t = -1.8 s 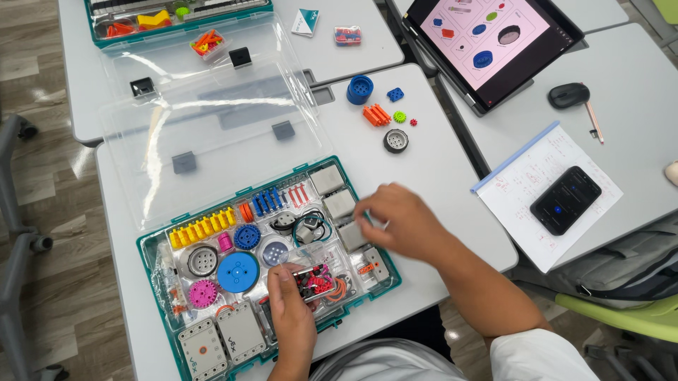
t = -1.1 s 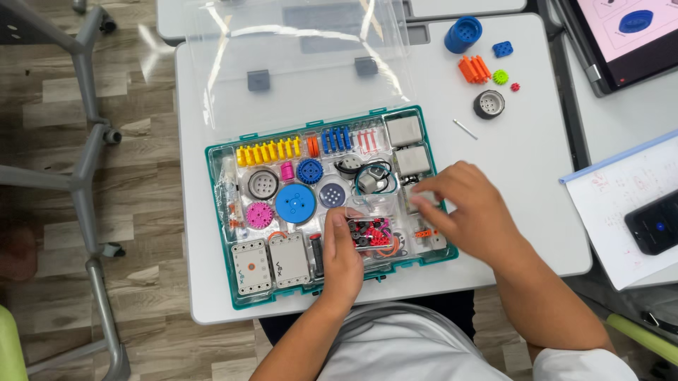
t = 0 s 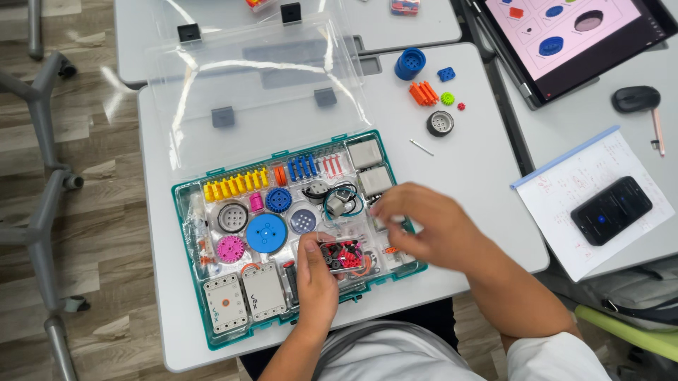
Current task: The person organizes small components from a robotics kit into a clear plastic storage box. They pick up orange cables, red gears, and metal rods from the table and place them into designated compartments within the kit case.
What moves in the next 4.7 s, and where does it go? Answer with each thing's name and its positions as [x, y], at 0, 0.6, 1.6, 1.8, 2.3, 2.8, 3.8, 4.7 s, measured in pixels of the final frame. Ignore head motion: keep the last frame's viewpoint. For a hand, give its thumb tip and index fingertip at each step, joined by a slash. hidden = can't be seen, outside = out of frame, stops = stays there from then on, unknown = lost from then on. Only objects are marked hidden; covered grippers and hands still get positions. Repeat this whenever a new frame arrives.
small clear plastic parts box: [342, 254] [354, 252] [438, 233] [436, 234] [425, 235] [422, 234] [415, 233] [400, 231]
left hand: [308, 241]/[334, 242] [320, 235]/[343, 236] [421, 213]/[433, 224] [420, 214]/[431, 224] [410, 216]/[422, 224] [406, 215]/[419, 224] [400, 214]/[413, 222] [370, 214]/[388, 221]
right hand: [391, 225]/[379, 214] [422, 172]/[425, 161] [456, 239]/[460, 223] [459, 237]/[459, 222] [444, 241]/[442, 225] [441, 244]/[437, 233] [425, 246]/[429, 232] [433, 168]/[435, 168]

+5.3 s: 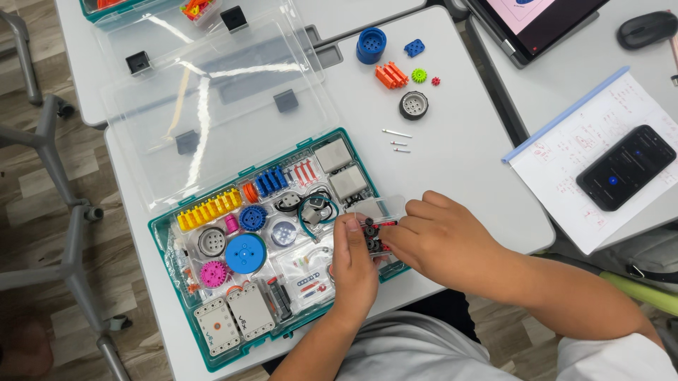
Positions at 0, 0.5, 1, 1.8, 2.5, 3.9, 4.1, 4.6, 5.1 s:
right hand: [389, 248]/[386, 236] [396, 250]/[395, 245] [381, 246]/[377, 235] [406, 241]/[401, 229] [405, 249]/[403, 238] [406, 256]/[393, 240] [404, 258]/[397, 247] [404, 260]/[389, 244] [395, 268]/[388, 247]

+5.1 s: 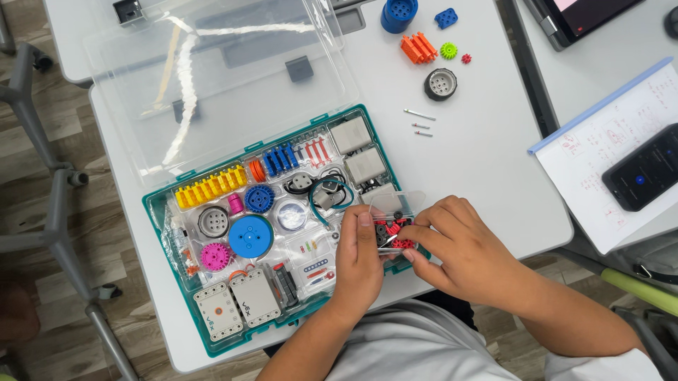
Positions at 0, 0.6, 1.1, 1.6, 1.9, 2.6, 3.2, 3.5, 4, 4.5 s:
long metal shaft: hidden [389, 251] [396, 233] [393, 224] [387, 225] [383, 224] [390, 223] stops
right hand: [408, 257]/[402, 235] [408, 261]/[409, 240] [417, 240]/[423, 230] [409, 231]/[407, 213] [402, 237]/[401, 221] [402, 235]/[390, 217] [421, 257]/[414, 243] [410, 275]/[411, 248] [404, 275]/[404, 238] [403, 280]/[403, 243]

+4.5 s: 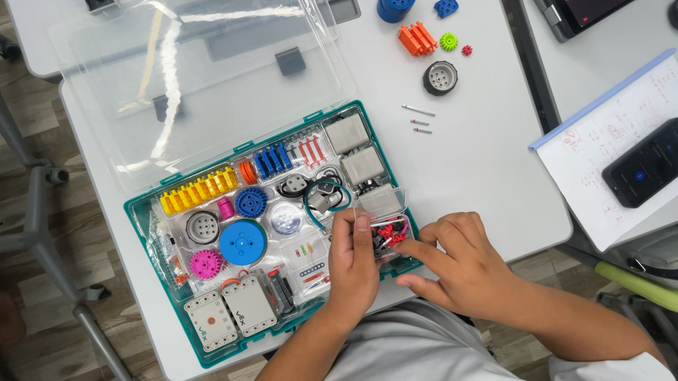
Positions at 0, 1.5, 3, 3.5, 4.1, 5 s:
small clear plastic parts box: [389, 234] [381, 236] [383, 230] stops
right hand: [400, 284]/[401, 246] [405, 261]/[393, 240] [394, 263]/[393, 243] [388, 261]/[388, 245] [382, 266]/[388, 246] [409, 221]/[409, 213]

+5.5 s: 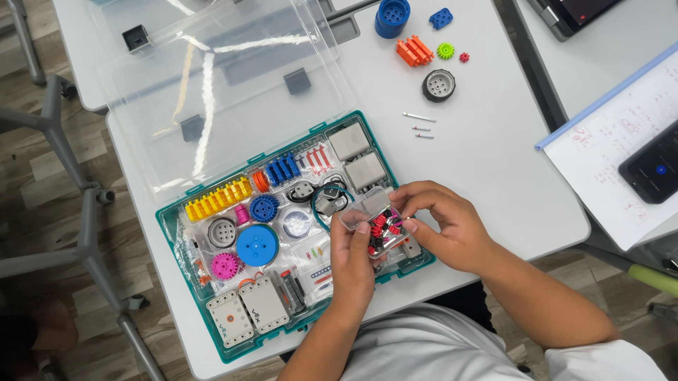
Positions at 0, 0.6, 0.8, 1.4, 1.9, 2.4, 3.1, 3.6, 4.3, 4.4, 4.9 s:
small clear plastic parts box: [383, 228] [379, 231] [379, 230] [378, 233] [374, 240] [373, 243] [374, 252] [372, 277] [402, 338] [418, 379] [381, 334]
short metal shaft: hidden hidden hidden hidden [452, 156] [426, 144] [433, 147] stops
left hand: [362, 225]/[365, 219] [359, 227]/[366, 218] [360, 228]/[365, 217] [352, 222]/[365, 218] [368, 240]/[357, 227] [370, 246]/[357, 228] [366, 254]/[360, 234] [371, 282]/[368, 262] outside/[402, 333] [421, 379]/[410, 339] [389, 353]/[377, 314]
right hand: [406, 224]/[404, 217] [399, 235]/[403, 228] [401, 234]/[403, 227] [410, 226]/[407, 222] [456, 156]/[457, 152] [429, 156]/[425, 143] [419, 165]/[420, 158] [384, 286]/[369, 250] [418, 347]/[412, 310] [421, 367]/[432, 376] [399, 341]/[395, 320]

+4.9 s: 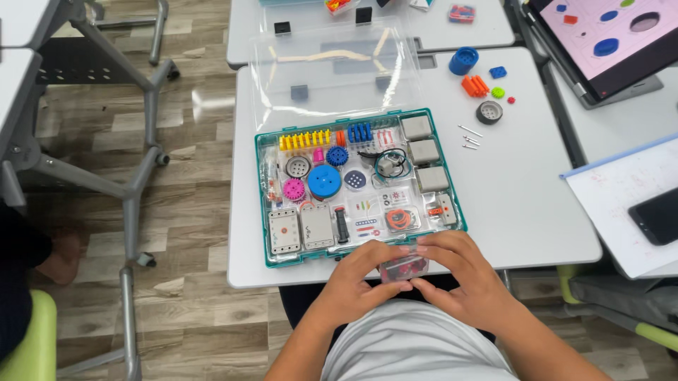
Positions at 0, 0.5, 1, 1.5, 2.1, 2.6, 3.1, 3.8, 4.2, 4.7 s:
small clear plastic parts box: [403, 267] [370, 222] [364, 215] [372, 218] [385, 212] [356, 210] [382, 203] stops
left hand: [405, 289]/[403, 247] [375, 238]/[358, 212] [366, 229]/[342, 205] [375, 237]/[353, 215] [386, 224]/[370, 206] [360, 222]/[337, 201] [381, 216]/[361, 194] [384, 214]/[368, 198] [380, 219]/[369, 205] [381, 216]/[362, 189]
right hand: [415, 281]/[421, 247] [439, 218]/[449, 187] [440, 219]/[440, 200] [443, 216]/[442, 202] [434, 205]/[431, 192] stops

